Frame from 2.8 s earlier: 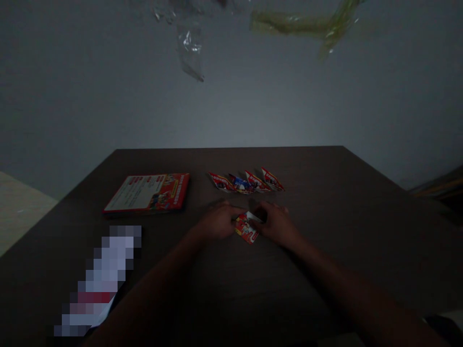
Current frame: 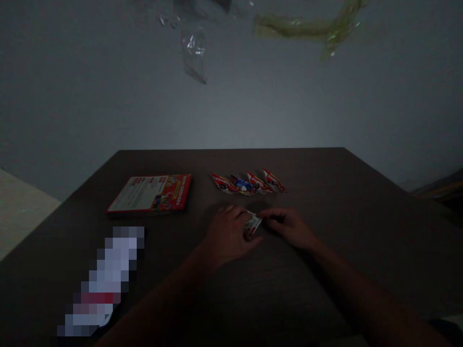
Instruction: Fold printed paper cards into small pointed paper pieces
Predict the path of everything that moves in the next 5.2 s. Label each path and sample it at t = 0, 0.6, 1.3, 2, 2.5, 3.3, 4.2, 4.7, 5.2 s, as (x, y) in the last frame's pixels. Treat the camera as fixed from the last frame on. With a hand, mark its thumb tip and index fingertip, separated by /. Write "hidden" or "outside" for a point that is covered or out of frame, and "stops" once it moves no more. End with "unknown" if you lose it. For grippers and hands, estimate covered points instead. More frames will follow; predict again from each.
red and white printed folded paper: (252, 224) (254, 219) (254, 214) (260, 229) (251, 219) (248, 214) (250, 217) stops
left hand: (259, 237)/(254, 218) (249, 223)/(254, 220) (245, 220)/(245, 213) (252, 236)/(261, 227) (242, 223)/(249, 216) (243, 223)/(241, 223) (240, 222)/(236, 224) stops
right hand: (266, 221)/(256, 217) (263, 221)/(257, 213) (268, 213)/(267, 210) (265, 216)/(258, 211) (265, 226)/(255, 218) (260, 223)/(255, 221) (262, 218)/(260, 220) (260, 222)/(259, 222) (259, 221)/(261, 225)

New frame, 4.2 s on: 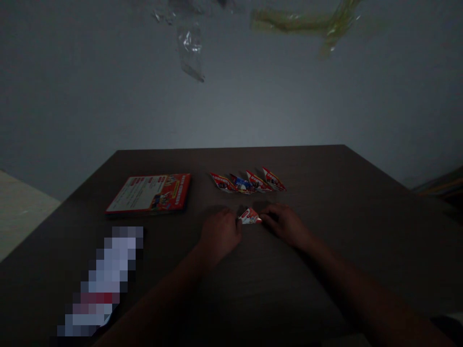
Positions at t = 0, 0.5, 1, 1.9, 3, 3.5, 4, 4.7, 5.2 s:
left hand: (239, 221)/(235, 223) (240, 221)/(236, 224) (242, 222)/(237, 224) (245, 219)/(235, 225) (244, 220)/(238, 221) (242, 222)/(253, 214) (240, 220)/(251, 213) (239, 222)/(251, 215) (246, 232)/(252, 215)
right hand: (262, 217)/(259, 219) (259, 221)/(259, 221) (259, 220)/(260, 224) (258, 217)/(262, 223) (257, 216)/(262, 221) (257, 216)/(261, 221) (256, 229)/(250, 225) (256, 233)/(250, 227) (257, 225)/(248, 222)

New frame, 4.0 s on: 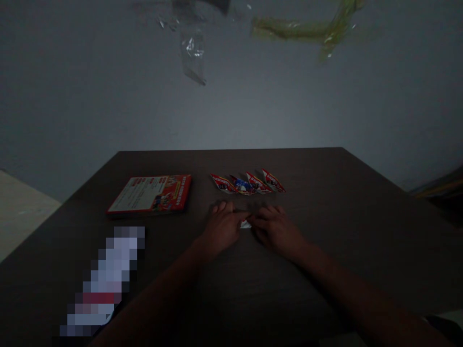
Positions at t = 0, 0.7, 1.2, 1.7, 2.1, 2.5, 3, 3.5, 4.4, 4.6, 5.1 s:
red and white printed folded paper: (246, 224) (245, 223) (246, 221) (252, 219) (256, 226) (257, 225) (257, 223) (257, 223) (258, 222) (256, 222) (252, 217)
left hand: (240, 220)/(251, 214) (239, 222)/(251, 216) (246, 232)/(252, 216) (250, 223)/(248, 226) (253, 229)/(249, 235) (252, 229)/(250, 235) (251, 227)/(250, 232) (250, 226)/(250, 231) (249, 226)/(250, 230) (252, 226)/(251, 230) (252, 221)/(253, 222)
right hand: (255, 229)/(250, 225) (256, 233)/(250, 227) (257, 226)/(248, 222) (257, 226)/(251, 222) (261, 229)/(256, 230) (262, 228)/(260, 229) (263, 225)/(260, 225) (263, 225)/(263, 224) (266, 224)/(270, 225) (267, 224)/(271, 226) (265, 224)/(266, 225)

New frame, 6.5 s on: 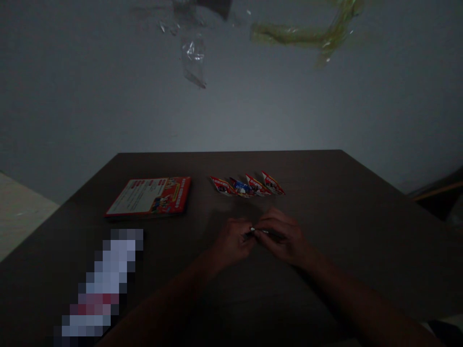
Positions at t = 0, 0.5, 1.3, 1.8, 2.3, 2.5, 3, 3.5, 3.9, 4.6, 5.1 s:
red and white printed folded paper: (254, 229) (254, 228) (252, 216) (251, 217) (251, 217) (250, 218) (253, 220) (256, 211) (258, 211) stops
left hand: (258, 237)/(256, 243) (259, 236)/(258, 239) (254, 222)/(255, 227) (254, 224)/(256, 227) (254, 224)/(253, 228) (253, 224)/(252, 229) (251, 227)/(251, 230) (251, 221)/(252, 225) (251, 222)/(252, 221) (253, 228)/(256, 215) (253, 226)/(255, 215)
right hand: (258, 234)/(255, 232) (260, 233)/(255, 227) (263, 220)/(261, 217) (266, 221)/(260, 216) (265, 221)/(258, 216) (264, 221)/(258, 218) (258, 227)/(253, 223) (258, 219)/(252, 221) (256, 220)/(251, 223) (259, 222)/(252, 221) (258, 225)/(249, 221)

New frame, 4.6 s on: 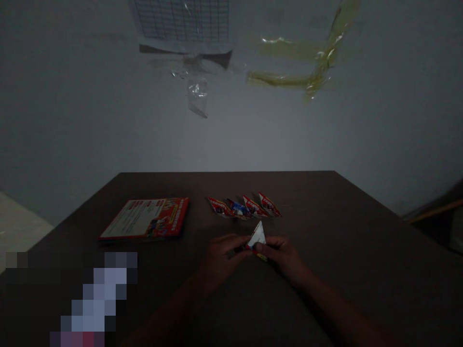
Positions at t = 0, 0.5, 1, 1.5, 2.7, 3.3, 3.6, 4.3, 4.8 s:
red and white printed folded paper: (258, 238) (257, 239) (257, 240) (258, 248) (256, 246) (253, 242) (254, 239) (255, 243) (254, 246)
left hand: (251, 254)/(254, 240) (251, 252)/(253, 240) (250, 250)/(253, 242) (249, 248)/(252, 241) (250, 256)/(255, 247) (250, 254)/(251, 256) (251, 254)/(250, 256) (253, 255)/(250, 260) (253, 256)/(250, 262)
right hand: (257, 247)/(250, 247) (256, 251)/(247, 247) (256, 260)/(247, 251) (255, 269)/(246, 252) (252, 260)/(249, 259) (252, 262)/(247, 258) (260, 253)/(262, 222) (264, 243)/(259, 233) (264, 240)/(259, 238)

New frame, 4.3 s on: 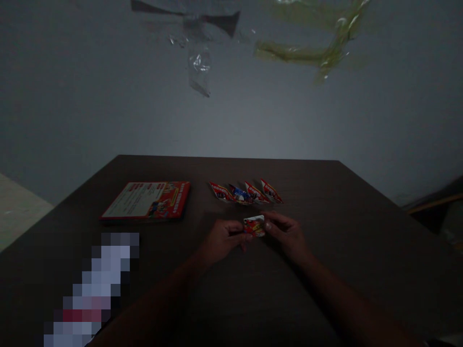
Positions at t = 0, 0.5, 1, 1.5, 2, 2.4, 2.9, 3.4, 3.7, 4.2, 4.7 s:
red and white printed folded paper: (255, 226) (254, 228) (255, 228) (251, 235) (250, 235) (251, 233) (250, 229) (249, 230) (250, 228) stops
left hand: (253, 237)/(250, 241) (253, 238)/(249, 244) (252, 234)/(253, 240) (255, 233)/(253, 238) (255, 233)/(254, 239) (252, 230)/(254, 230) (258, 251)/(251, 213) (258, 247)/(252, 215) (257, 245)/(252, 216) (255, 241)/(252, 219) (251, 231)/(250, 222)
right hand: (264, 225)/(260, 217) (264, 223)/(259, 221) (265, 221)/(262, 221) (259, 229)/(259, 231) (258, 231)/(257, 232) (259, 228)/(258, 230) (259, 226)/(259, 228) stops

